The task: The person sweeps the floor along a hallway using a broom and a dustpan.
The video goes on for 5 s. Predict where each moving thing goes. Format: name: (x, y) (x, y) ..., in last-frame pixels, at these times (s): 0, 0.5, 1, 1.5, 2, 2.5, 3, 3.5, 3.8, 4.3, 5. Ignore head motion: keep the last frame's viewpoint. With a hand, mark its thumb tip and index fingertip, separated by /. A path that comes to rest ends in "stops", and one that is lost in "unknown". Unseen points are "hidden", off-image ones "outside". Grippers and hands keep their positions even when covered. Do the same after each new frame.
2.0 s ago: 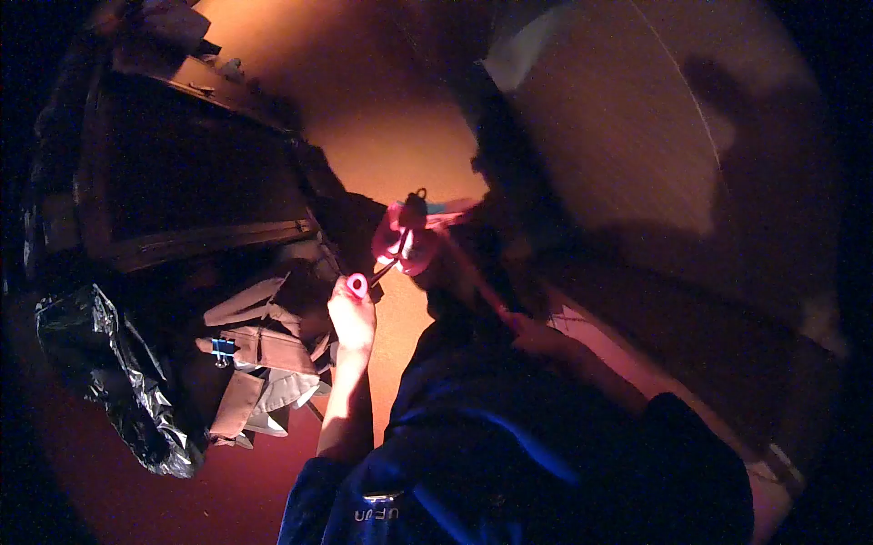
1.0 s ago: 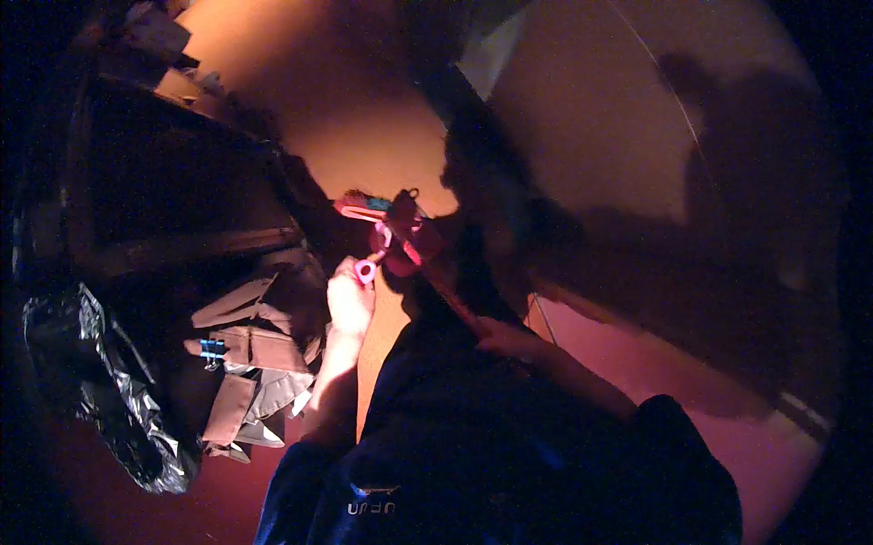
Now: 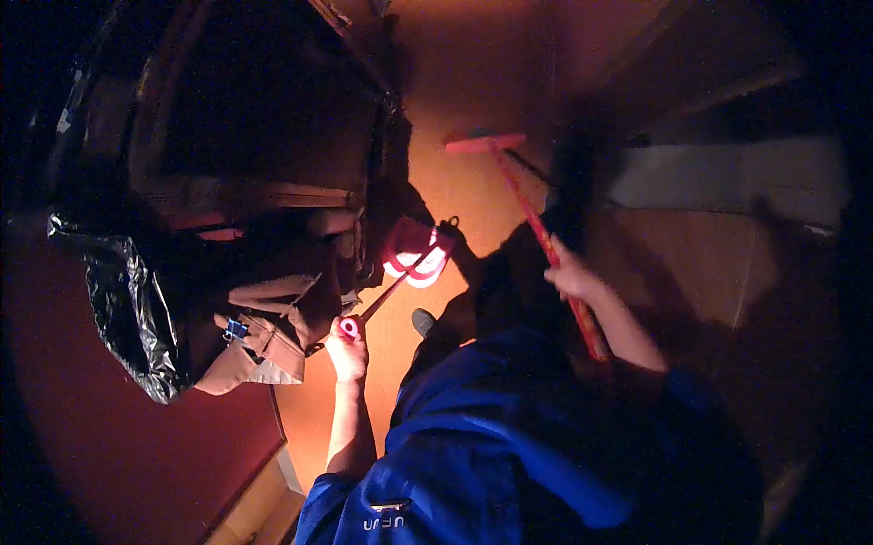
pink long-handled dustpan: (416, 255) (409, 264) (405, 272) (384, 306) (361, 329) (368, 326) (367, 326) (360, 329) (360, 330) (358, 330) (384, 292)
red broom: (529, 211) (475, 269) (460, 304) (468, 297) (504, 326) (469, 358) (430, 365) (406, 365) (485, 345) (443, 350) (461, 258)
left hand: (358, 322)/(355, 320) (359, 319)/(355, 324) (354, 317)/(352, 321) (339, 347)/(337, 350) (337, 360)/(334, 357) (330, 366)/(326, 367) (325, 368)/(321, 369) (318, 371)/(314, 376) (314, 373)/(309, 374) (304, 374)/(301, 382) (342, 392)/(342, 394)
right hand: (547, 261)/(552, 224) (531, 330)/(520, 292) (526, 349)/(508, 317) (479, 370)/(477, 334) (500, 384)/(514, 354) (469, 426)/(483, 394) (456, 444)/(462, 414) (440, 439)/(438, 407) (475, 412)/(490, 388) (456, 409)/(471, 375) (525, 297)/(507, 257)

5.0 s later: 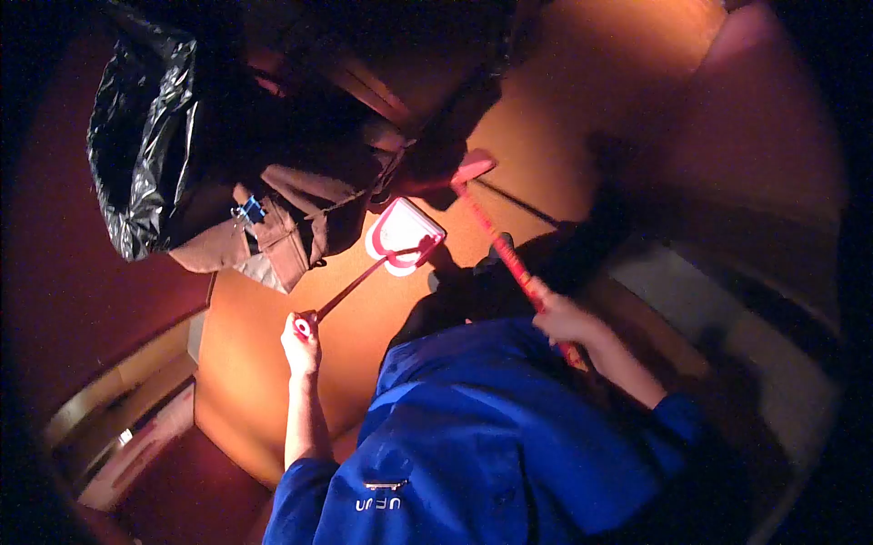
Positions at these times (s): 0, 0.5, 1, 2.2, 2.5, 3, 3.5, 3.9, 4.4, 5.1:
pink long-handled dustpan: (404, 238) (382, 298) (368, 306) (357, 330) (359, 329) (349, 336) (345, 345) (349, 344) (353, 345) (415, 326)
red broom: (501, 245) (431, 319) (420, 288) (421, 281) (380, 349) (388, 334) (403, 297) (381, 311) (387, 345) (508, 316)
left hand: (313, 320)/(311, 322) (327, 359)/(325, 365) (334, 365)/(332, 373) (334, 380)/(334, 384) (336, 383)/(335, 386) (327, 375)/(326, 381) (335, 384)/(334, 388) (335, 388)/(334, 396) (328, 388)/(328, 394) (341, 395)/(337, 403)
right hand: (543, 309)/(540, 265) (483, 367)/(479, 329) (453, 334)/(447, 306) (457, 333)/(445, 302) (414, 368)/(407, 341) (422, 358)/(400, 338) (447, 338)/(430, 313) (415, 338)/(410, 311) (430, 367)/(414, 339) (541, 383)/(545, 344)

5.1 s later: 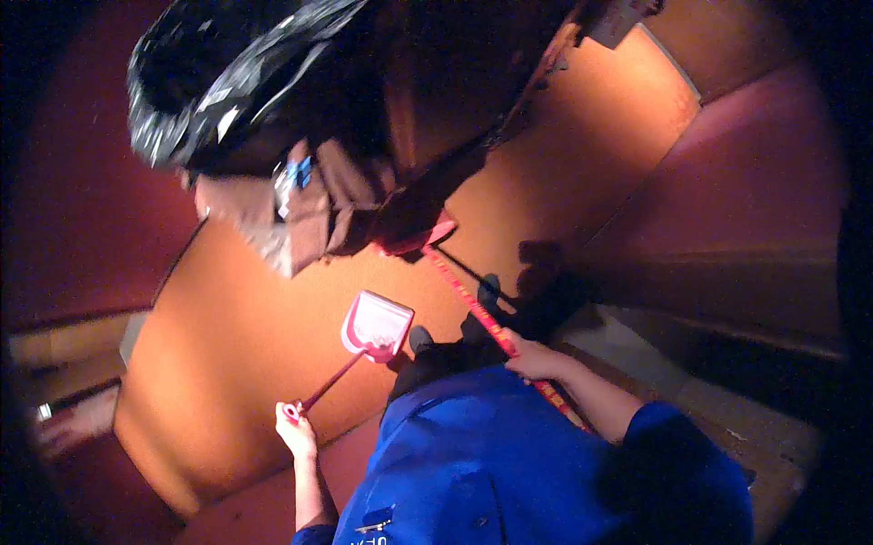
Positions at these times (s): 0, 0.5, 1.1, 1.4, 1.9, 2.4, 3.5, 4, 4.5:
pink long-handled dustpan: (377, 327) (517, 191) (600, 93) (620, 77) (635, 38) (646, 47) (652, 14) outside (640, 2)
red broom: (471, 302) (562, 213) (615, 139) (635, 122) (644, 80) (655, 72) (665, 35) stops
left hand: (299, 408)/(296, 416) (442, 192)/(435, 194) (566, 70)/(561, 71) (600, 59)/(593, 58) (616, 22)/(610, 21) (628, 33)/(623, 30) (635, 1)/outside outside outside
right hand: (517, 364)/(511, 327) (574, 262)/(570, 247) (617, 164)/(614, 163) (636, 138)/(632, 141) (646, 90)/(644, 92) (653, 76)/(652, 79) (666, 39)/(666, 40) stops

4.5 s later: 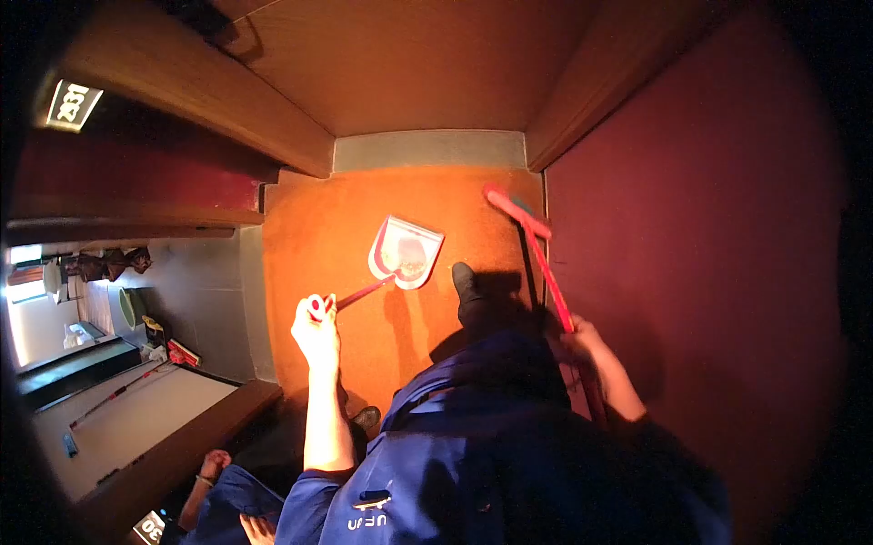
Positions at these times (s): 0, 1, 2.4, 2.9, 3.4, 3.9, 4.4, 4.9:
pink long-handled dustpan: (405, 253) (402, 191) (396, 206) (403, 202) (394, 206) (399, 203) (400, 219) (365, 236)
red broom: (548, 275) (480, 215) (469, 227) (531, 227) (523, 239) (506, 244) (478, 259) (442, 276)
left hand: (328, 297)/(321, 306) (345, 226)/(337, 236) (340, 236)/(335, 241) (342, 236)/(336, 238) (340, 238)/(335, 237) (336, 238)/(332, 242) (331, 239)/(331, 242) (323, 244)/(319, 244)
right hand: (558, 324)/(555, 311) (518, 264)/(521, 236) (497, 276)/(497, 246) (545, 280)/(539, 268) (541, 303)/(545, 286) (540, 305)/(538, 283) (509, 316)/(511, 297) (471, 332)/(470, 313)

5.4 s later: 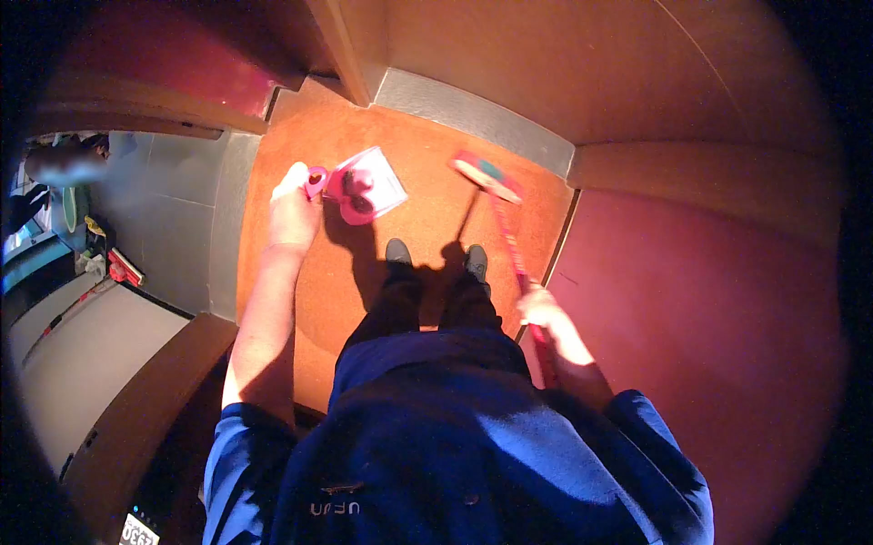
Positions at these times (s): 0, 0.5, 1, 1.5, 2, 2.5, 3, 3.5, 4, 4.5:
pink long-handled dustpan: (364, 188) (350, 181) (352, 147) (341, 138) (318, 138) (320, 157) (316, 156) (327, 150) (311, 148) (300, 158)
red broom: (513, 249) (555, 248) (504, 210) (448, 211) (435, 209) (520, 199) (585, 219) (477, 233) (470, 233) (571, 219)
left hand: (321, 174)/(311, 177) (301, 178)/(299, 169) (291, 156)/(286, 149) (283, 145)/(276, 139) (271, 145)/(262, 147) (265, 167)/(259, 164) (261, 159)/(254, 158) (254, 150)/(244, 161) (243, 161)/(232, 169) (233, 174)/(228, 176)
right hand: (499, 306)/(504, 286) (555, 307)/(552, 298) (563, 295)/(565, 267) (519, 287)/(508, 245) (501, 295)/(491, 254) (537, 288)/(538, 250) (591, 279)/(591, 260) (547, 326)/(543, 284) (509, 315)/(511, 276) (561, 299)/(563, 255)

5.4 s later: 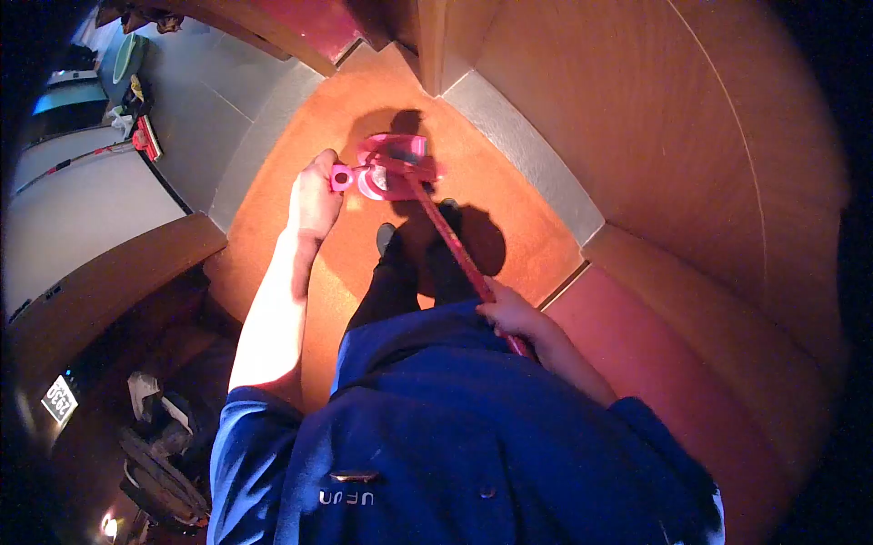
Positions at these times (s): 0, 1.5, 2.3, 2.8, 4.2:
pink long-handled dustpan: (387, 169) (235, 118) (229, 143) (231, 148) (222, 158)
red broom: (454, 244) (339, 115) (321, 91) (337, 93) (307, 158)
left hand: (341, 174)/(335, 171) (188, 180)/(187, 183) (192, 208)/(192, 218) (195, 211)/(193, 220) (197, 215)/(195, 222)
right hand: (480, 312)/(476, 280) (371, 144)/(379, 125) (351, 126)/(349, 106) (376, 121)/(375, 98) (353, 204)/(344, 168)

